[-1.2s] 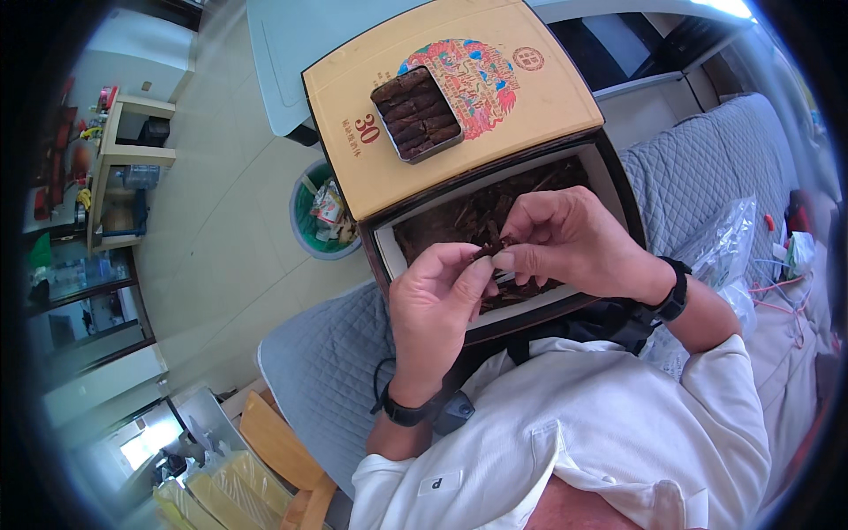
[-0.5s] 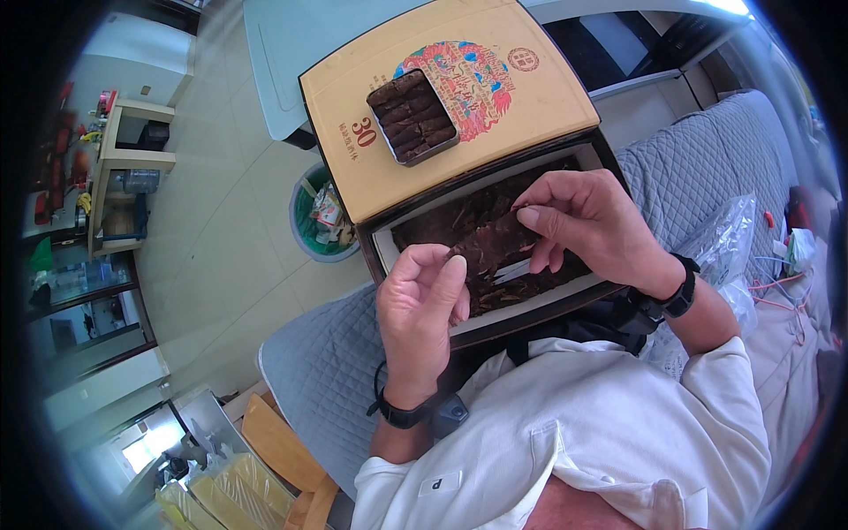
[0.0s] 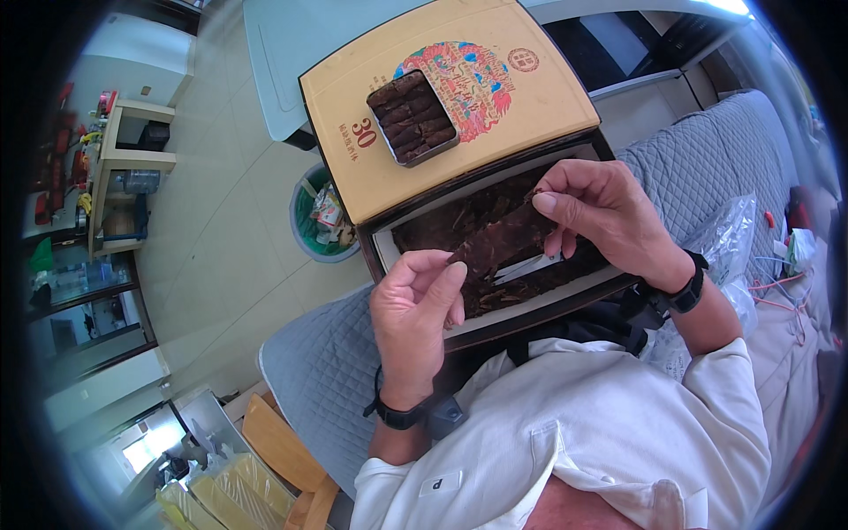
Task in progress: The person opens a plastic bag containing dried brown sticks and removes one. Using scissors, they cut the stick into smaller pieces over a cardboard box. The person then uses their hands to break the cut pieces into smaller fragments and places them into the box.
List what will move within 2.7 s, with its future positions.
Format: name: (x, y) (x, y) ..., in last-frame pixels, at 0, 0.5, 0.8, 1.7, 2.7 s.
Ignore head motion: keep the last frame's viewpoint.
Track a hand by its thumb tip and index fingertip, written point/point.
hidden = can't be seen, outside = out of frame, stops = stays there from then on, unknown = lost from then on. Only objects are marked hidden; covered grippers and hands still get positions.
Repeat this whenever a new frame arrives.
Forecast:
dark brown dried leaf piece: (504, 240) (504, 251) (515, 268) (504, 259) (485, 268)
left hand: (456, 269)/(447, 255) (472, 278)/(462, 269) (497, 282)/(491, 270) (468, 239)/(465, 232) (429, 231)/(432, 228)
right hand: (540, 198)/(537, 210) (541, 258)/(511, 236) (519, 308)/(504, 268) (524, 287)/(533, 275) (525, 307)/(556, 305)

